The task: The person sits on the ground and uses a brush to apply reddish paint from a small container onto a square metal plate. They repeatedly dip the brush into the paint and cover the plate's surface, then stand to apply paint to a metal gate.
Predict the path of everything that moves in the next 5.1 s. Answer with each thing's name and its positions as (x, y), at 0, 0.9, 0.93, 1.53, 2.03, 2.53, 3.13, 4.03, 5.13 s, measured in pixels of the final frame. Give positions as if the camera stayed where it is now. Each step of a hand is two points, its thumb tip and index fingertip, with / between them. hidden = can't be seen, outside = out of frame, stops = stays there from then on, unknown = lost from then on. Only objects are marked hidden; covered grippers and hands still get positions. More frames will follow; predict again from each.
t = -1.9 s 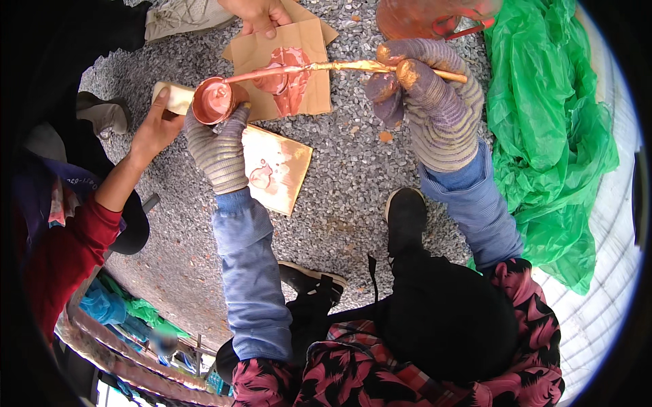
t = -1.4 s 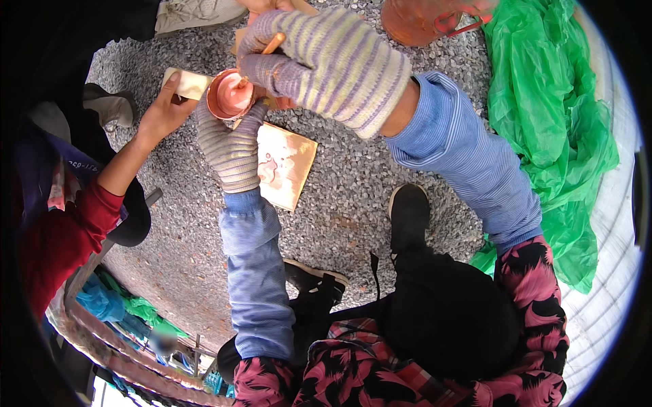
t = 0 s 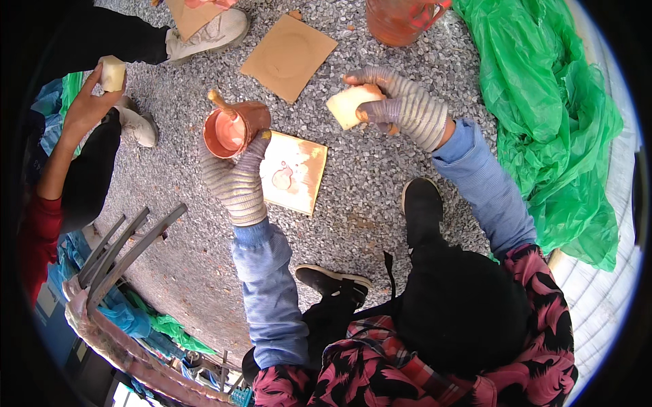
small round paint cup: (231, 130) (274, 131) (274, 133) (368, 125) (384, 107) (378, 107) stops
thin wooden paintbrush: (223, 106) (297, 116) (296, 120) (404, 120) (420, 103) (418, 106) (418, 106) hidden hidden
paint-stained yellow-orange sponge: (354, 105) (315, 101) (314, 103) (478, 127) (489, 140) (403, 178) (316, 136) (174, 218) hidden
square paint-covered plate: (289, 172) (289, 172) (289, 172) (289, 172) (289, 172) (281, 170) (286, 169) (184, 294) outside
left hand: (268, 135)/(225, 116) (308, 138)/(267, 116) (309, 139)/(267, 117) (390, 136)/(359, 112) (398, 121)/(373, 95) (319, 199)/(299, 195) (293, 200)/(294, 199) (226, 313)/(225, 299) outside
right hand: (358, 112)/(351, 84) (315, 117)/(304, 83) (316, 116)/(304, 83) (505, 131)/(459, 111) (509, 155)/(468, 112) (422, 198)/(382, 158) (318, 147)/(316, 126) (133, 260)/(173, 137) unknown

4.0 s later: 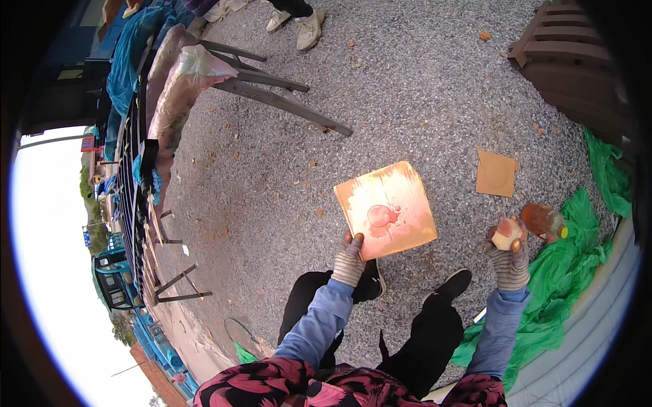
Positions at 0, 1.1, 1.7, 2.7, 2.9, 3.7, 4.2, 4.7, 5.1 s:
paint-stained yellow-orange sponge: (506, 233) (261, 290) (164, 212) (188, 246) (176, 222) (113, 244) (126, 249) (169, 214) (169, 217)
square paint-covered plate: (386, 210) (121, 326) (97, 269) (104, 232) (106, 231) (95, 237) (101, 234) (109, 234) (112, 233)
left hand: (359, 235)/(360, 226) (156, 342)/(162, 328) (122, 296)/(130, 284) (120, 255)/(132, 246) (122, 251)/(131, 243) (122, 251)/(131, 242) (124, 251)/(133, 244) (123, 254)/(136, 244) (124, 255)/(137, 247)
right hand: (518, 243)/(514, 216) (239, 312)/(278, 253) (162, 227)/(167, 202) (189, 254)/(187, 237) (178, 239)/(177, 220) (117, 255)/(110, 236) (131, 258)/(121, 241) (169, 219)/(169, 202) (173, 224)/(166, 208)

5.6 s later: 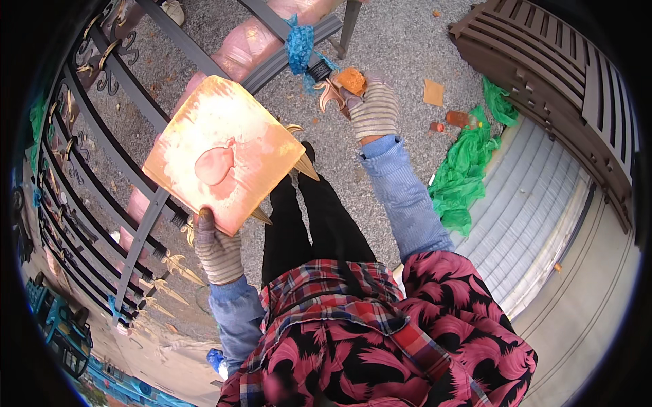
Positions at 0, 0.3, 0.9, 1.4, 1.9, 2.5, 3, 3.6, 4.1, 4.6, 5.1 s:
paint-stained yellow-orange sponge: (349, 80) (344, 81) (354, 71) (361, 115) (385, 139) (329, 158) (381, 131) (353, 91) (353, 82) (329, 105) (353, 71)
square paint-covered plate: (223, 154) (223, 157) (218, 159) (222, 161) (239, 159) (295, 151) (266, 155) (245, 173) (238, 181) (233, 184) (230, 186)
left hand: (201, 212)/(203, 191) (202, 214)/(201, 191) (199, 215)/(200, 195) (201, 215)/(203, 194) (214, 211)/(216, 188) (269, 200)/(268, 179) (242, 210)/(241, 189) (231, 235)/(226, 212) (225, 241)/(218, 218) (222, 244)/(217, 221) (218, 249)/(214, 224)
right hand: (340, 93)/(357, 79) (334, 93)/(353, 78) (348, 80)/(363, 67) (359, 124)/(370, 112) (382, 149)/(391, 133) (333, 172)/(339, 141) (372, 143)/(383, 121) (357, 106)/(359, 85) (348, 104)/(357, 87) (330, 115)/(339, 92) (351, 85)/(364, 68)

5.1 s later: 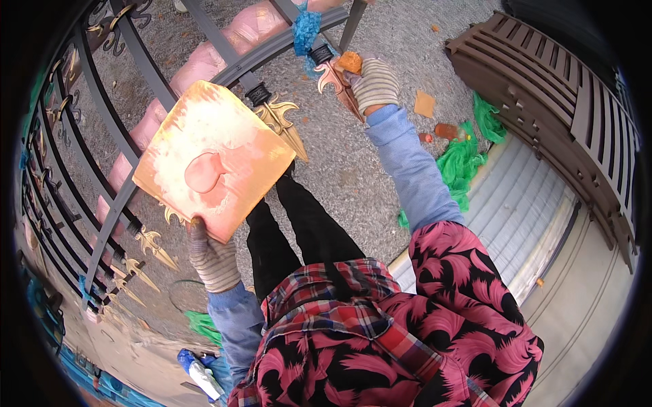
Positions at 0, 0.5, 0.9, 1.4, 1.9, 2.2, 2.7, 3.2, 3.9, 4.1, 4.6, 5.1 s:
paint-stained yellow-orange sponge: (348, 63) (360, 51) (356, 63) (345, 85) (323, 78) (310, 142) (246, 202) (306, 139) (284, 110) (299, 98) (292, 97) (296, 101)
square paint-covered plate: (214, 160) (213, 166) (212, 170) (218, 177) (215, 186) (212, 185) (204, 189) (191, 185) (187, 186) stops
right hand: (345, 76)/(359, 61) (352, 61)/(366, 50) (351, 76)/(363, 61) (346, 102)/(358, 86) (322, 89)/(335, 72) (303, 162)/(312, 130) (256, 211)/(245, 180) (306, 151)/(312, 131) (283, 125)/(293, 103) (297, 115)/(308, 93) (286, 110)/(303, 95) (287, 114)/(305, 94)

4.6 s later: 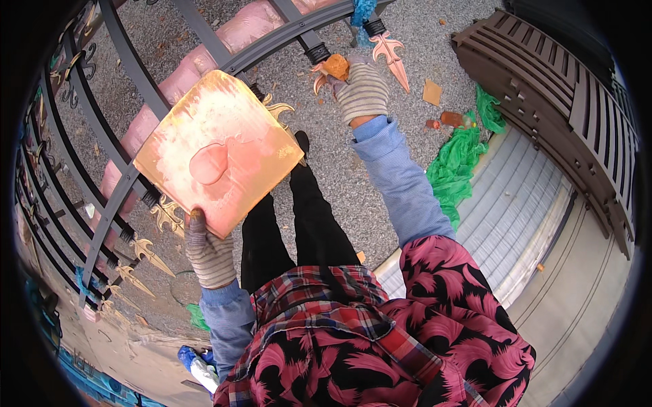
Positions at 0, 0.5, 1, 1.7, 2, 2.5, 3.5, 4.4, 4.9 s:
paint-stained yellow-orange sponge: (335, 67) (341, 70) (336, 66) (356, 104) (351, 89) (379, 111) (361, 47) (386, 128) (282, 177)
square paint-covered plate: (218, 153) (218, 152) (218, 152) (219, 153) (223, 151) (219, 154) (222, 169) (240, 176) (245, 181)
left hand: (194, 213)/(196, 188) (194, 214)/(195, 189) (195, 215)/(196, 191) (193, 213)/(195, 188) (194, 211)/(198, 187) (188, 215)/(191, 189) (198, 234)/(200, 208) (222, 234)/(221, 210) (235, 233)/(233, 209)
right hand: (329, 78)/(346, 66) (331, 81)/(349, 65) (329, 76)/(346, 62) (353, 115)/(367, 98) (351, 104)/(365, 88) (373, 124)/(384, 115) (356, 54)/(367, 38) (374, 140)/(386, 121) (286, 194)/(283, 161)

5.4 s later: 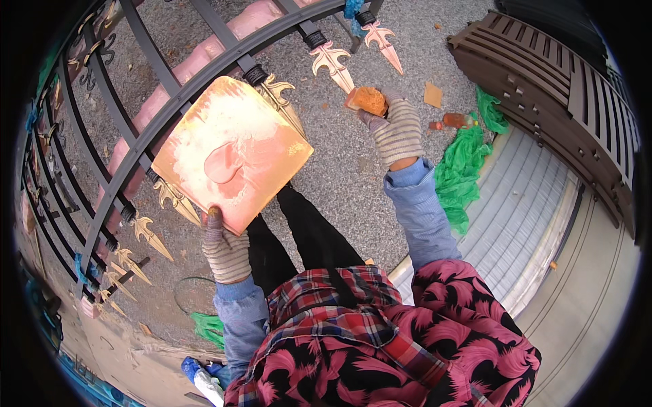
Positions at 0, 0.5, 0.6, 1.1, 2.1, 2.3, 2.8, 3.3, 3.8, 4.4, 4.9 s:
paint-stained yellow-orange sponge: (367, 101) (366, 85) (345, 64) (341, 49) (346, 50) (321, 52) (350, 49) (360, 41) (358, 40) (358, 59) (371, 117)
square paint-covered plate: (232, 153) (230, 157) (226, 158) (214, 164) (204, 172) (205, 174) (200, 177) (201, 179) (199, 180) (193, 186) (185, 186)
left hand: (212, 210)/(210, 190) (211, 215)/(210, 193) (208, 217)/(206, 195) (197, 223)/(196, 202) (186, 230)/(187, 209) (187, 232)/(188, 211) (181, 235)/(183, 213) (182, 236)/(183, 216) (180, 238)/(181, 216) (176, 242)/(177, 220) (169, 242)/(170, 221)
right hand: (354, 115)/(368, 94) (359, 99)/(368, 81) (342, 80)/(352, 61) (343, 57)/(351, 45) (334, 62)/(355, 50) (315, 63)/(333, 52) (349, 58)/(367, 50) (350, 53)/(366, 40) (353, 52)/(368, 38) (356, 71)/(372, 54) (371, 128)/(379, 111)

